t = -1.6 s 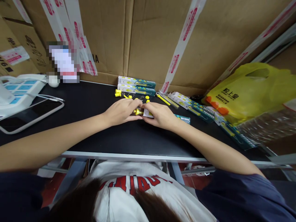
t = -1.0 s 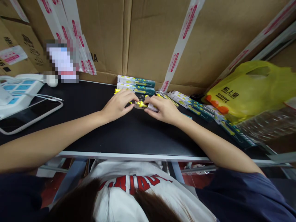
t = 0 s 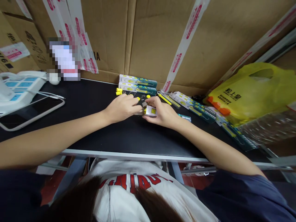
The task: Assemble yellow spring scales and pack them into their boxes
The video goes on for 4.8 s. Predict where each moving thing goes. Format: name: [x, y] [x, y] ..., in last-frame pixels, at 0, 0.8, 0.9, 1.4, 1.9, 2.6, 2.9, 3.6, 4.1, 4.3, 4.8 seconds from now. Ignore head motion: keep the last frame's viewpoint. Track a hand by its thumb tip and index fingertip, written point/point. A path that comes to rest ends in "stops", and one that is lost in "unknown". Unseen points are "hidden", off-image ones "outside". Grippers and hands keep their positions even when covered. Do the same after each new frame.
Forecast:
white and teal spring scale box: [166, 115] [166, 115] [166, 115] [165, 115] [164, 115] [164, 114] [163, 113] [146, 100] [142, 99] [143, 96] [141, 98]
left hand: [141, 111]/[135, 111] [142, 110]/[142, 110] [142, 112]/[142, 112] [141, 112]/[141, 112] [138, 113]/[140, 111] [137, 111]/[138, 105] [137, 110]/[137, 106] [129, 93]/[127, 90] [125, 93]/[123, 89] [125, 89]/[117, 84] [124, 87]/[121, 89]
right hand: [144, 118]/[145, 103] [144, 117]/[144, 102] [143, 118]/[143, 103] [142, 118]/[145, 104] [141, 121]/[143, 109] [142, 116]/[144, 109] [141, 116]/[143, 107] [146, 107]/[148, 97] [150, 107]/[153, 100] [151, 105]/[153, 99] [149, 108]/[152, 100]

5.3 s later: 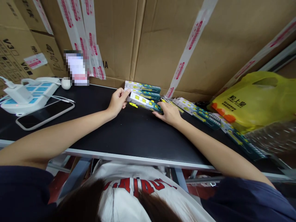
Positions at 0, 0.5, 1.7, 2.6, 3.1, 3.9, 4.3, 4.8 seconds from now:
white and teal spring scale box: [145, 102] [144, 104] [146, 107] [142, 101] [146, 94] [143, 87] stops
left hand: [130, 90]/[123, 96] [129, 91]/[124, 98] [131, 97]/[126, 97] [123, 86]/[119, 91] [125, 90]/[119, 91] [128, 92]/[124, 88] [141, 106]/[144, 99] [142, 110]/[143, 111]
right hand: [153, 112]/[156, 105] [153, 113]/[156, 106] [151, 114]/[155, 107] [154, 111]/[155, 104] [161, 101]/[163, 94] [159, 93]/[161, 87] [172, 100]/[175, 101] [167, 105]/[169, 104]

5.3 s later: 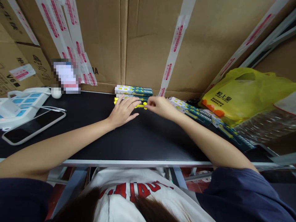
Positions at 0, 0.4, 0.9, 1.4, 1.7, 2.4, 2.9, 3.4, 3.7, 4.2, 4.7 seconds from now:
yellow plastic plunger rod: [138, 106] [138, 106] [138, 110] [139, 110] [138, 111] [135, 110] [136, 109] [134, 110] [132, 113] [135, 112] [132, 103]
left hand: [137, 113]/[140, 103] [134, 109]/[136, 106] [136, 112]/[138, 108] [135, 112]/[136, 110] [135, 113]/[134, 113] [134, 112]/[133, 113] [134, 112]/[134, 112] [135, 112]/[134, 111] [136, 114]/[136, 108] [135, 114]/[136, 108] [131, 105]/[132, 103]
right hand: [145, 107]/[148, 108] [148, 101]/[148, 104] [146, 105]/[143, 102] [146, 103]/[150, 103] [140, 105]/[143, 107] [140, 105]/[142, 108] [141, 104]/[143, 107] [141, 103]/[141, 110] [138, 108]/[141, 111] [140, 107]/[142, 107] [146, 104]/[145, 104]

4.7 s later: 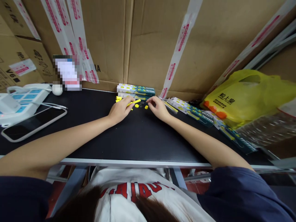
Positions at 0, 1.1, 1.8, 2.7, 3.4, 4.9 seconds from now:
yellow plastic plunger rod: [134, 102] [135, 106] [135, 107] [137, 110] stops
small metal hook: [146, 102] [143, 106] [138, 114] [143, 111] [142, 112] [139, 113]
left hand: [134, 104]/[135, 103] [135, 108]/[137, 106] [137, 110]/[135, 111] [138, 114]/[136, 114] [137, 113]/[135, 113] [137, 110]/[133, 117]
right hand: [149, 103]/[147, 103] [145, 104]/[148, 103] [138, 115]/[140, 115] [142, 109]/[144, 111] [138, 112]/[142, 114] [141, 109]/[146, 112]

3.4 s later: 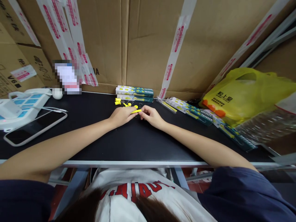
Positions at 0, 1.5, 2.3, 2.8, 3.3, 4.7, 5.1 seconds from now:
left hand: [136, 114]/[134, 114] [135, 111]/[132, 118] [137, 117]/[135, 121] [136, 115]/[132, 120] stops

